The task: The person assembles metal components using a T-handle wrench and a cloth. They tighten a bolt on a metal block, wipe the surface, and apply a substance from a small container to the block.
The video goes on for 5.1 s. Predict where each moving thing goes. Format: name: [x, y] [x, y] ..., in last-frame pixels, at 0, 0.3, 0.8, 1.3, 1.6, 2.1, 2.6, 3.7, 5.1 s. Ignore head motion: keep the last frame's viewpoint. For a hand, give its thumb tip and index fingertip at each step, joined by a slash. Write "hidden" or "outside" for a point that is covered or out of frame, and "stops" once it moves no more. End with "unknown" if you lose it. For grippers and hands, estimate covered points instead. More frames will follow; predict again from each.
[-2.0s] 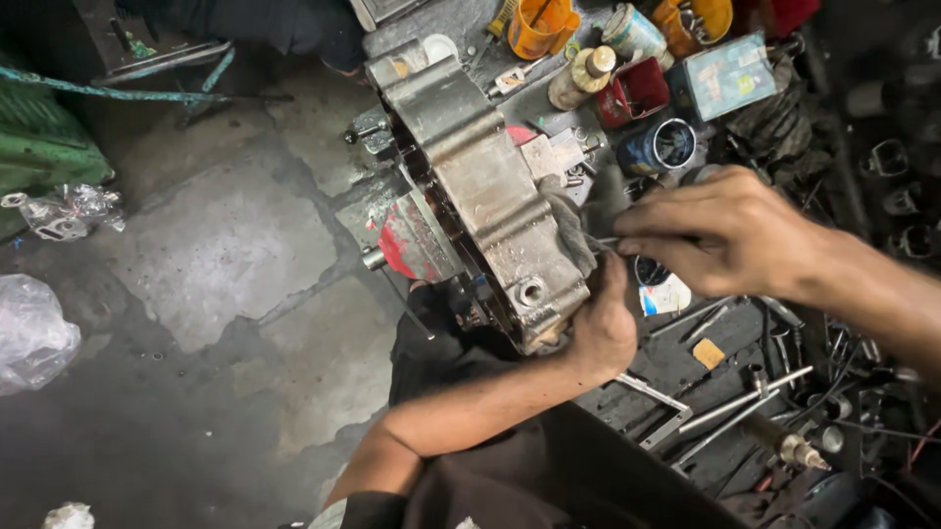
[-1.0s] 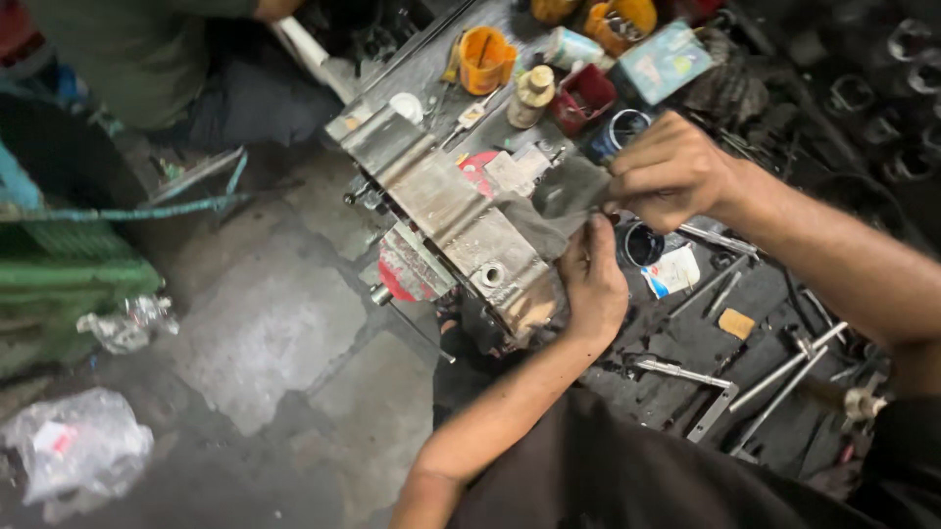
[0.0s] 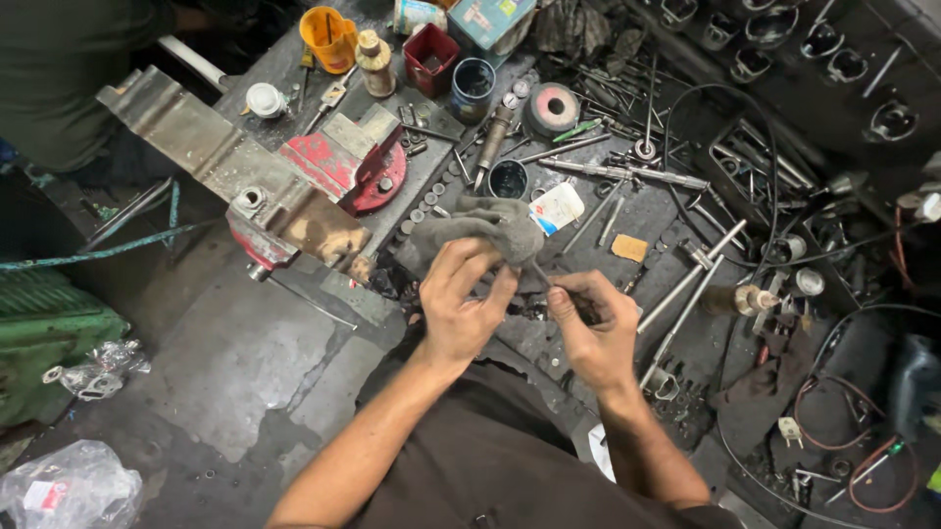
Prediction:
grey cloth rag: [478, 235] [497, 253] [441, 228] [401, 210] [450, 197] [470, 190] [490, 196] [434, 174] [427, 211]
green-handled screwdriver: [559, 289] [574, 305] [524, 289] [421, 164] [372, 147] [386, 156] [387, 149] [579, 185] [534, 213]
left hand: [508, 266]/[496, 254] [482, 275]/[477, 256] [479, 268]/[473, 259] [412, 202]/[425, 186] [465, 181]/[481, 169] [499, 198]/[506, 192] [514, 212]/[521, 203] [483, 219]/[470, 214] [459, 230]/[455, 218]
right hand: [555, 289]/[556, 285] [567, 309]/[571, 303] [520, 297]/[525, 289] [417, 174]/[418, 163] [377, 152]/[371, 140] [400, 136]/[381, 146] [398, 137]/[384, 142] [590, 195]/[591, 182] [537, 222]/[535, 220]

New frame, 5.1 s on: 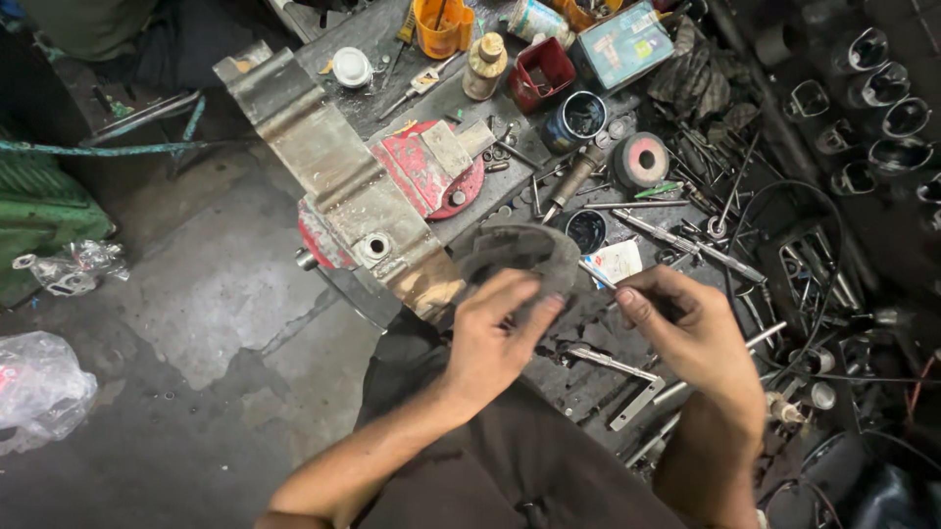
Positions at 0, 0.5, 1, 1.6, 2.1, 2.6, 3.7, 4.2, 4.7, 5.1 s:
grey cloth rag: [522, 267] [511, 250] [496, 237] [532, 268] [530, 284] [486, 242] [484, 234] [489, 220] [528, 261] [696, 374]
green-handled screwdriver: [620, 291] [565, 255] [628, 254] [617, 322] [598, 309] [539, 219] [487, 190] [504, 189] [654, 275] outside
left hand: [552, 299]/[549, 284] [541, 255]/[565, 242] [557, 260]/[556, 262] [589, 315]/[571, 306] [568, 321]/[560, 314] [513, 238]/[542, 229] [493, 215]/[526, 184] [511, 214]/[536, 200] [635, 308]/[630, 314] [705, 467]/[737, 449]
right hand: [622, 303]/[618, 296] [595, 272]/[592, 257] [643, 271]/[643, 256] [612, 323]/[606, 325] [592, 310]/[587, 308] [542, 229]/[538, 208] [488, 196]/[480, 185] [540, 174]/[498, 178] [658, 273]/[659, 268] [767, 522]/[764, 514]

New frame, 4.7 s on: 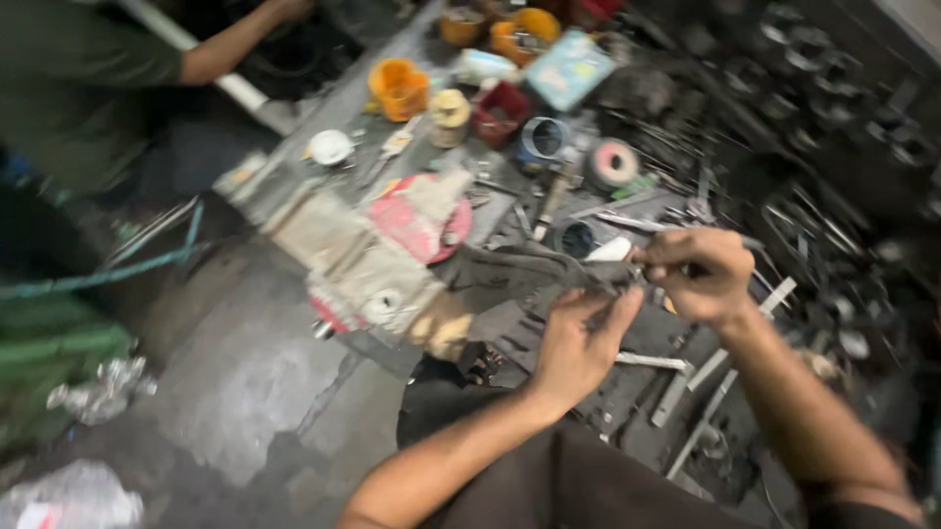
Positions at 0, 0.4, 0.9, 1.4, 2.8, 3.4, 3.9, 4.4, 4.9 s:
grey cloth rag: [529, 282] [679, 342] [621, 330] [605, 352] [699, 368] stops
green-handled screwdriver: [650, 267] [839, 498] [774, 436] [664, 318] stops
white and blue cardboard packet piece: [609, 253] [609, 253] [609, 253] [609, 253] [614, 261] [533, 376] [487, 412] [405, 451] [353, 505]
thin wooden applicator stick: hidden hidden hidden hidden hidden [560, 371] [520, 399] [452, 424] [393, 501]
left hand: [639, 302]/[637, 309] [750, 440]/[774, 414] [689, 350]/[702, 335] [654, 367]/[659, 346] [558, 413]/[563, 392] [512, 394]/[518, 381] [474, 438]/[455, 393] [391, 443]/[404, 403] [358, 484]/[392, 456]
right hand: [653, 265]/[653, 260] [832, 484]/[827, 476] [770, 449]/[782, 435] [624, 408]/[623, 372] [619, 254]/[611, 237] [609, 352]/[608, 338] [539, 413]/[544, 402] [474, 433]/[473, 419] [422, 512]/[409, 502]

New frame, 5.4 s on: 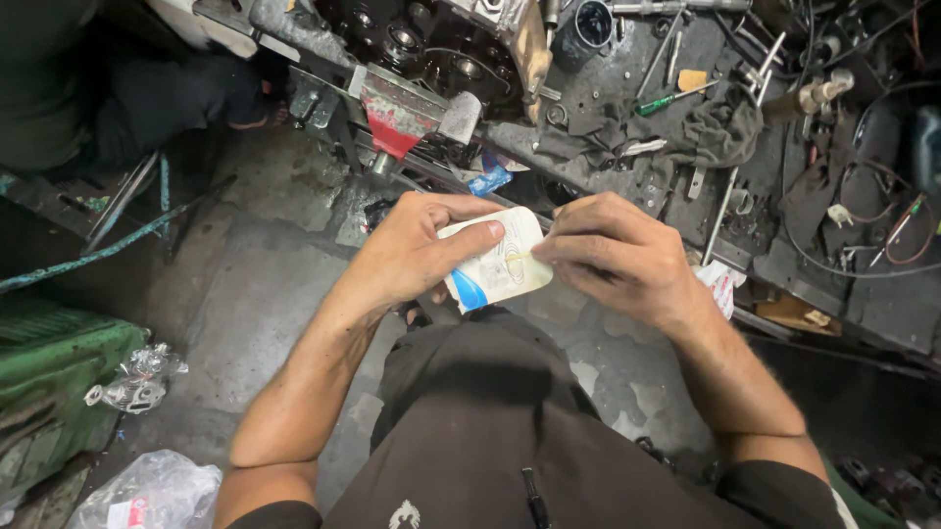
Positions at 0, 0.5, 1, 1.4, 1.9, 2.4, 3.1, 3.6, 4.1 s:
white and blue cardboard packet piece: [494, 259] [535, 257] [562, 247] [553, 237] [555, 235] [559, 234] [601, 239] [638, 235] [642, 220]
thin wooden applicator stick: [523, 256] [574, 267] [632, 246] [613, 249] [597, 246] [598, 235] [645, 221] [676, 215] [675, 198]
left hand: [502, 230]/[520, 217] [541, 229]/[558, 219] [571, 220]/[570, 194] [556, 218]/[550, 191] [557, 219]/[548, 189] [563, 223]/[553, 195] [594, 242]/[580, 216] [633, 247]/[617, 220] [633, 242]/[620, 215]
right hand: [558, 261]/[544, 243] [599, 270]/[594, 253] [643, 251]/[668, 239] [619, 259]/[638, 248] [604, 260]/[621, 247] [604, 244]/[622, 231] [646, 226]/[673, 221] [679, 219]/[702, 215] [678, 207]/[696, 196]

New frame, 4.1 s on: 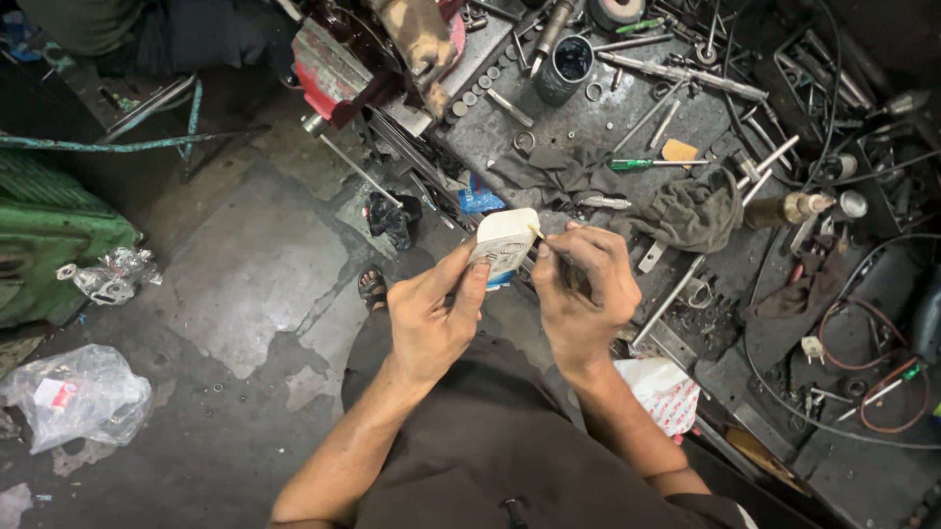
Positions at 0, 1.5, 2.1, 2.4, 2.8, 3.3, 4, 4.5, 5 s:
white and blue cardboard packet piece: [501, 247] [235, 33] [275, 68] [290, 63] [291, 62] [285, 70] [296, 88] [303, 91] [303, 94]
thin wooden applicator stick: [540, 235] [391, 8] outside [394, 1] [402, 8] [402, 16] [398, 22] [394, 27] [388, 19]
left hand: [483, 266]/[479, 233] [207, 22]/[218, 17] [249, 59]/[251, 49] [263, 54]/[264, 44] [265, 52]/[265, 43] [256, 59]/[260, 51] [270, 81]/[271, 72] [278, 84]/[280, 74] [280, 87]/[282, 77]
right hand: [544, 247]/[558, 238] [422, 9]/outside outside outside [431, 6]/outside [426, 15]/outside [425, 20]/outside [423, 30]/outside [421, 43]/outside

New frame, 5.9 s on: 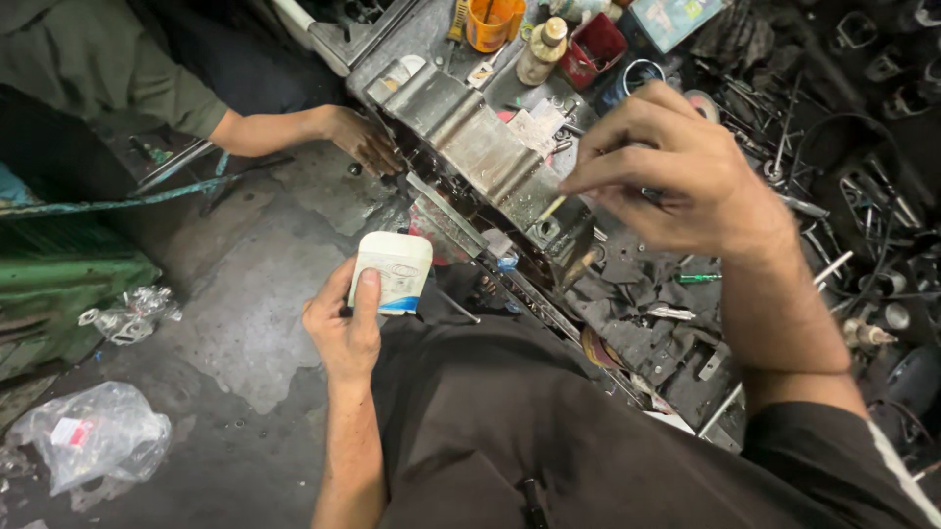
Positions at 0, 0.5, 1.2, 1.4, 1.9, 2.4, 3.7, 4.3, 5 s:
white and blue cardboard packet piece: [390, 273] [385, 273] [387, 278] [385, 283] [382, 293] [384, 300] [390, 299] [395, 275] [379, 236]
thin wooden applicator stick: [553, 207] [560, 205] [546, 211] [543, 216] [538, 211] [533, 205] [553, 207] [551, 247] [554, 252]
left hand: [370, 272]/[367, 253] [365, 273]/[364, 255] [369, 278]/[367, 258] [365, 284]/[362, 265] [363, 295]/[359, 276] [364, 302]/[361, 284] [372, 300]/[369, 281] [376, 271]/[377, 254] [362, 226]/[369, 213]
right hand: [591, 190]/[582, 181] [596, 200]/[585, 187] [579, 199]/[559, 191] [567, 203]/[544, 196] [560, 195]/[531, 194] [559, 179]/[528, 183] [589, 202]/[580, 194] [574, 267]/[587, 255] [562, 295]/[572, 251]

